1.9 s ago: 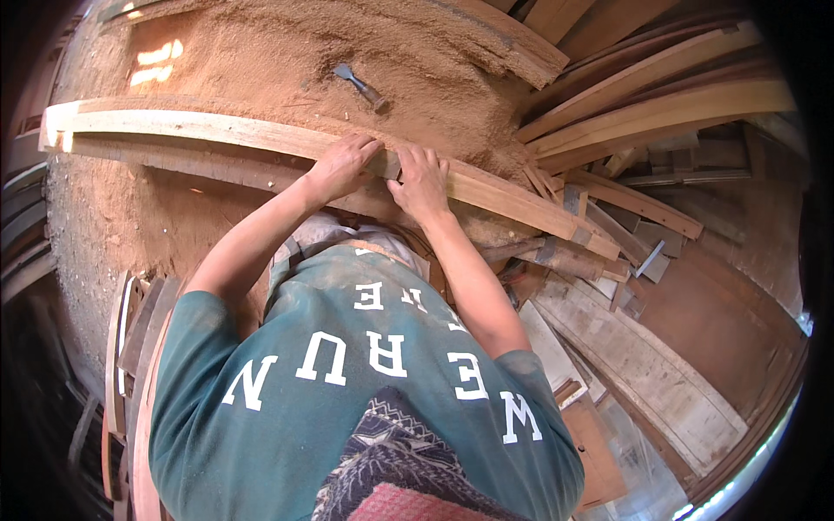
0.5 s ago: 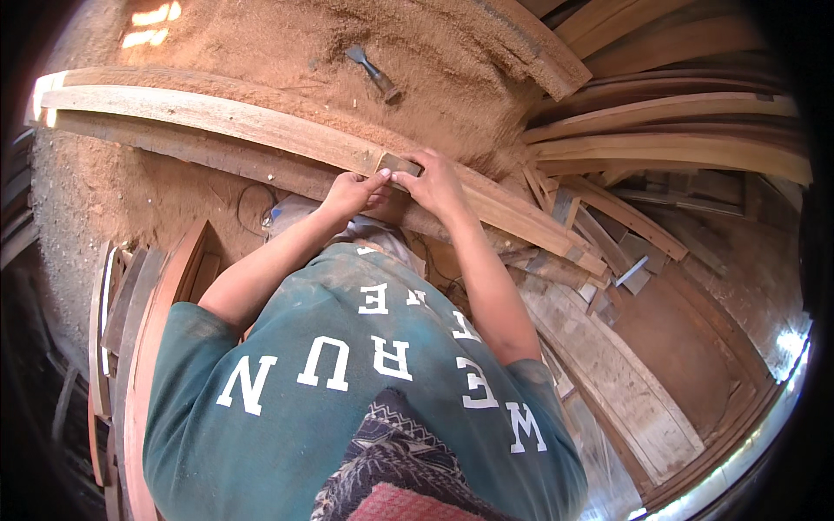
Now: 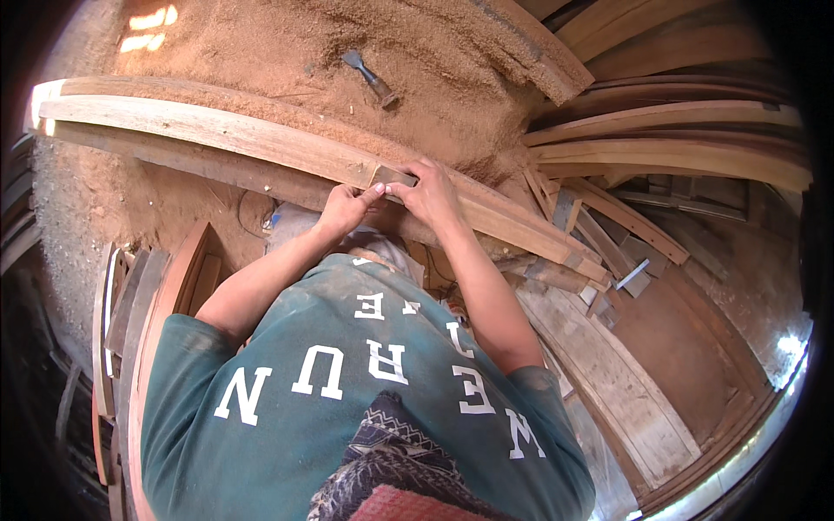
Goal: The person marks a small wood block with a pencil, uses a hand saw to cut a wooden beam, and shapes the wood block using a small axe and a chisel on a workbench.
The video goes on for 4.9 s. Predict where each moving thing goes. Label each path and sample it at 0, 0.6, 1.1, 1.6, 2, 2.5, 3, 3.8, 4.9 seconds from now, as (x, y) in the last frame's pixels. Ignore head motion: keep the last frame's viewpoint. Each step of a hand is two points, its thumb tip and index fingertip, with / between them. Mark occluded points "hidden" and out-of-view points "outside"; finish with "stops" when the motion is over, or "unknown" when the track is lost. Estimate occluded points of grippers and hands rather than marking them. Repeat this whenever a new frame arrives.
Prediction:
small wood block: (392, 178) (433, 200) (380, 169) (388, 176) (399, 177) (391, 189) (387, 167) (385, 156) (393, 159)
long pale wooden beam: (332, 158) (332, 158) (417, 173) (385, 152) (387, 147) (318, 100) stops
left hand: (381, 184)/(382, 199) (423, 206)/(442, 183) (358, 179)/(381, 146) (377, 181)/(386, 161) (378, 183)/(394, 153) (349, 228)/(346, 197) (274, 203)/(272, 177) (261, 218)/(269, 216) (379, 174)/(396, 147)
right hand: (391, 187)/(403, 172) (518, 252)/(528, 251) (558, 262)/(573, 244) (557, 257)/(566, 242) (560, 248)/(568, 238) (431, 205)/(455, 163) (391, 181)/(398, 151) (343, 290)/(345, 289) (397, 285)/(402, 281)

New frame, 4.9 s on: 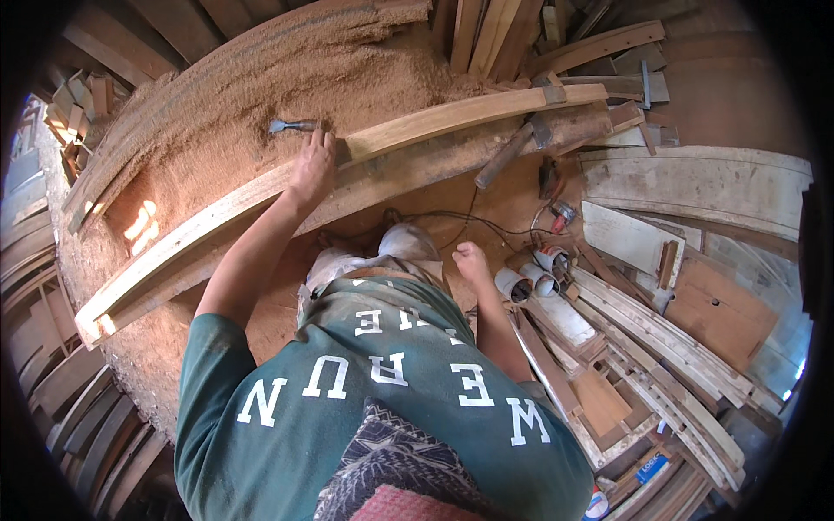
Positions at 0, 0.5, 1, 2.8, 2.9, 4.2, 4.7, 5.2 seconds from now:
small wood block: (339, 151) (366, 145) (363, 152) (383, 139) stops
long pale wooden beam: (349, 146) (377, 142) (396, 140) (398, 137) (397, 135) (410, 137) (416, 138) (418, 137)
left hand: (333, 166)/(326, 139) (366, 161)/(359, 127) (365, 166)/(358, 136) (386, 159)/(378, 115) (386, 160)/(377, 114) (504, 117)/(496, 102) stops
right hand: (453, 251)/(457, 246) (516, 138)/(532, 124) (550, 108)/(541, 90) (485, 166)/(500, 171) (483, 164)/(496, 169) (544, 110)/(533, 90) stops

